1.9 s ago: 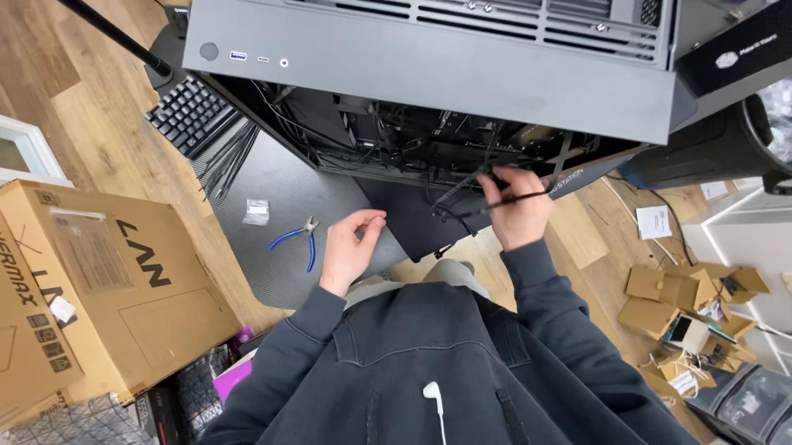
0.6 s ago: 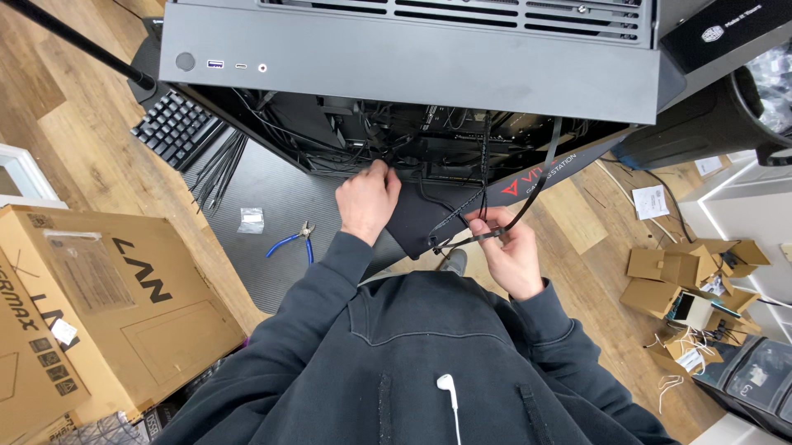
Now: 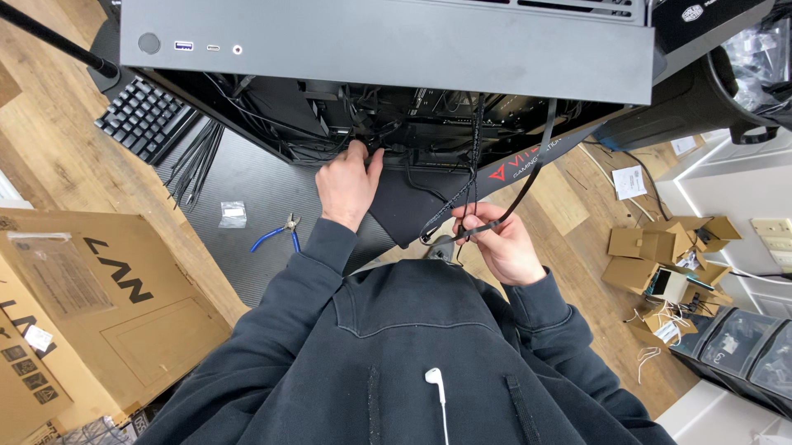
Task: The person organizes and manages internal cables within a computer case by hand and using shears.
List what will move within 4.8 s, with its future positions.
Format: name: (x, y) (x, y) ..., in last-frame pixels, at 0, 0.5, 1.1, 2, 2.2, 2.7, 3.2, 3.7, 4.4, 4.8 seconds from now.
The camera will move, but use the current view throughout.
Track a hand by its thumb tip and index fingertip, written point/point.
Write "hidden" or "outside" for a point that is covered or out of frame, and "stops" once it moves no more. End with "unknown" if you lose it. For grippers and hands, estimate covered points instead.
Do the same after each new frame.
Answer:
bunch of black cables: (470, 218) (477, 212) (472, 213) (472, 206) (470, 206) (460, 205) (454, 202) (452, 204) (456, 206) (453, 213)
thin black cable with pin connector: (365, 146) (372, 175) (375, 181) (369, 179) (390, 178) (398, 199) (404, 195) (390, 183) (386, 181) (354, 158)
left hand: (380, 155)/(363, 161) (382, 182)/(366, 197) (379, 185)/(390, 172) (373, 178)/(382, 196) (381, 174)/(391, 189) (404, 199)/(411, 197) (413, 191)/(415, 181) (391, 186)/(393, 179) (387, 179)/(389, 173) (352, 152)/(354, 146)
right hand: (463, 219)/(455, 210) (477, 215)/(469, 200) (470, 235)/(449, 233) (455, 235)/(470, 187) (451, 221)/(464, 177) (454, 205)/(439, 191) (437, 201)/(426, 202) (429, 213)/(430, 210) (442, 213)/(438, 199) (452, 205)/(439, 229)

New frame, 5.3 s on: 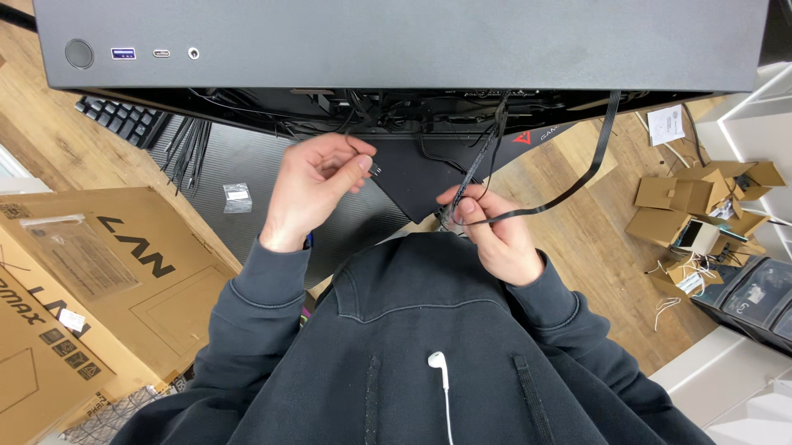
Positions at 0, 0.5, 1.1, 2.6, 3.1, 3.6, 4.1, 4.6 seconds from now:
bunch of black cables: (465, 205) (462, 203) (463, 198) (493, 198) (490, 200) (466, 201) (470, 162) (470, 162)
thin black cable with pin connector: (370, 167) (375, 138) hidden (447, 194) (450, 200) (422, 184) (427, 163) (427, 163)
left hand: (369, 162)/(371, 152) (382, 141)/(370, 142) (379, 147)/(370, 153) (448, 179)/(445, 181) (450, 188)/(446, 187) (431, 173)/(425, 177) (390, 152)/(388, 167) (382, 154)/(376, 167)
right hand: (464, 198)/(442, 200) (464, 200)/(442, 198) (464, 195)/(443, 196) (460, 203)/(463, 187) (458, 202)/(463, 189) (446, 214)/(450, 195) (527, 236)/(518, 233) (529, 250)/(534, 236)

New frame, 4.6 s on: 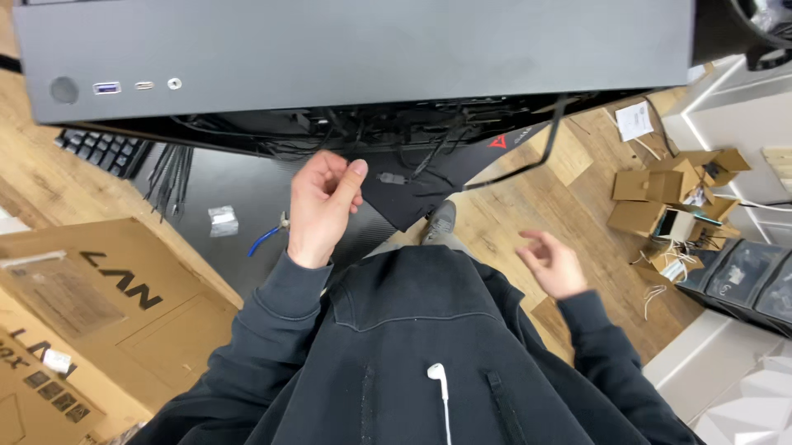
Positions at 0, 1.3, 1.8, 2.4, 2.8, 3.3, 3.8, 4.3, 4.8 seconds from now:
bunch of black cables: (439, 167) (439, 167) (439, 167) (439, 167) (439, 167) (439, 167) (453, 151) (450, 166) (447, 163)
thin black lead with pin plug: hidden (446, 268) (480, 262) (450, 260) (447, 242) (424, 261) (416, 280) (418, 294) (406, 298)
left hand: (363, 164)/(358, 177) (442, 276)/(436, 270) (472, 266)/(476, 265) (445, 269)/(444, 268) (445, 253)/(445, 243) (418, 270)/(423, 260) (408, 289)/(411, 278) (409, 300)/(415, 293) (401, 304)/(405, 296)
right hand: (515, 250)/(518, 236) (504, 279)/(511, 292) (511, 241)/(488, 243) (504, 119)/(505, 125) (545, 136)/(533, 152) (519, 184)/(503, 179) (451, 143)/(453, 128) (446, 124)/(471, 111) (474, 171)/(468, 177)

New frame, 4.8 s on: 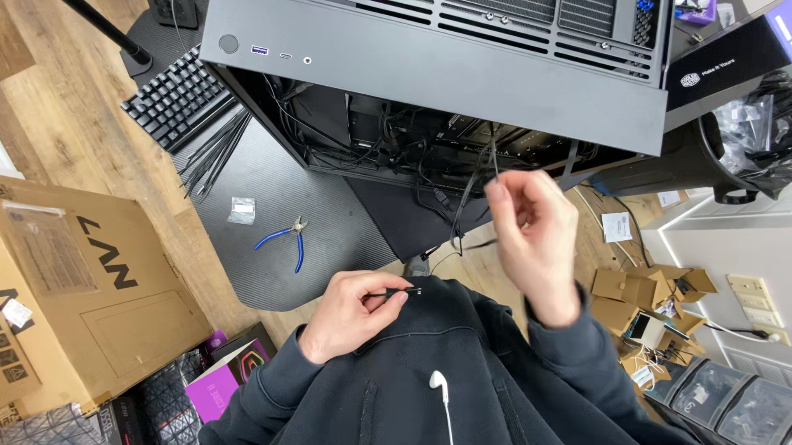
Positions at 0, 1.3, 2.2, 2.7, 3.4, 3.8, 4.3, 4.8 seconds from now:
bunch of black cables: (468, 192) (468, 192) (468, 192) (468, 192) (468, 192) (468, 192) (495, 184) (474, 158)
thin black lead with pin plug: (408, 290) (441, 267) (449, 260) (445, 249) (445, 244) (420, 242) hidden hidden
thin black cable with socket: (496, 173) (466, 258) (466, 256) (461, 246) (457, 241) (439, 235) hidden hidden
left hand: (403, 295)/(408, 289) (434, 276)/(437, 272) (441, 263)/(446, 259) (440, 255)/(443, 254) (440, 246)/(446, 245) (420, 243)/(422, 238) (491, 178)/(469, 137) (502, 150)/(494, 167)
right hand: (493, 185)/(487, 189) (473, 251)/(459, 248) (472, 244)/(458, 241) (466, 241)/(458, 233) (461, 235)/(453, 229) (583, 230)/(582, 219) (502, 191)/(485, 187) (491, 206)/(481, 203)

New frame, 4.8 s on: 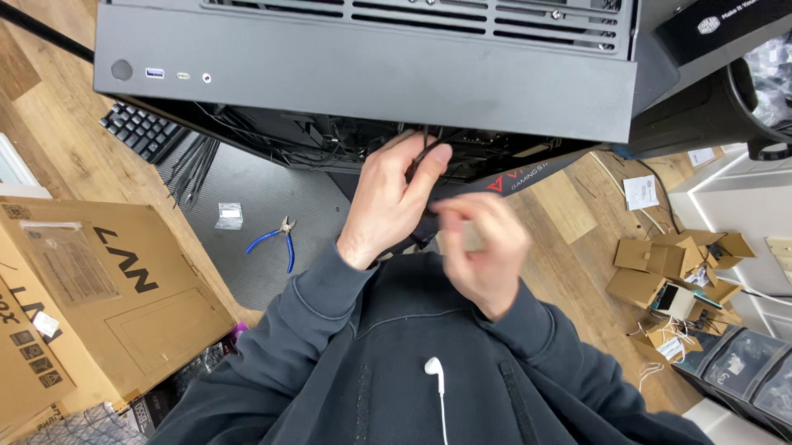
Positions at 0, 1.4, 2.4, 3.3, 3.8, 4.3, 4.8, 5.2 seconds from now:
bunch of black cables: (427, 155) (436, 160) (438, 162) (398, 127) (391, 119) (393, 123) (397, 136) (394, 129)
left hand: (444, 149)/(443, 166) (340, 131)/(344, 121) (339, 142)/(339, 135) (373, 129)/(386, 124) (419, 122)/(379, 150) (408, 115)/(363, 155) (398, 116)/(377, 145) (394, 122)/(384, 129)
right hand: (442, 209)/(434, 206) (426, 144)/(416, 177) (424, 145)/(414, 176) (390, 132)/(407, 154) (379, 130)/(390, 146) (379, 150)/(387, 148) (421, 154)/(401, 121) (399, 180)/(402, 115)

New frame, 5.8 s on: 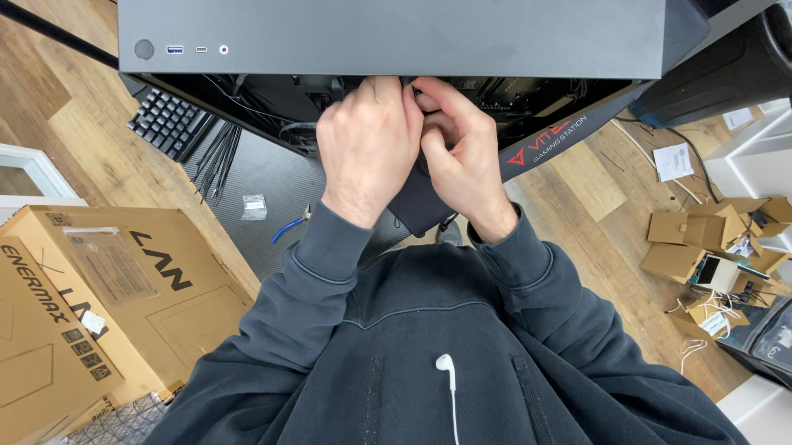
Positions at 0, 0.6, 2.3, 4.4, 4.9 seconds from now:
bunch of black cables: (415, 99) (411, 118) hidden hidden hidden
right hand: (435, 134)/(414, 85) (435, 129)/(409, 86) outside outside outside

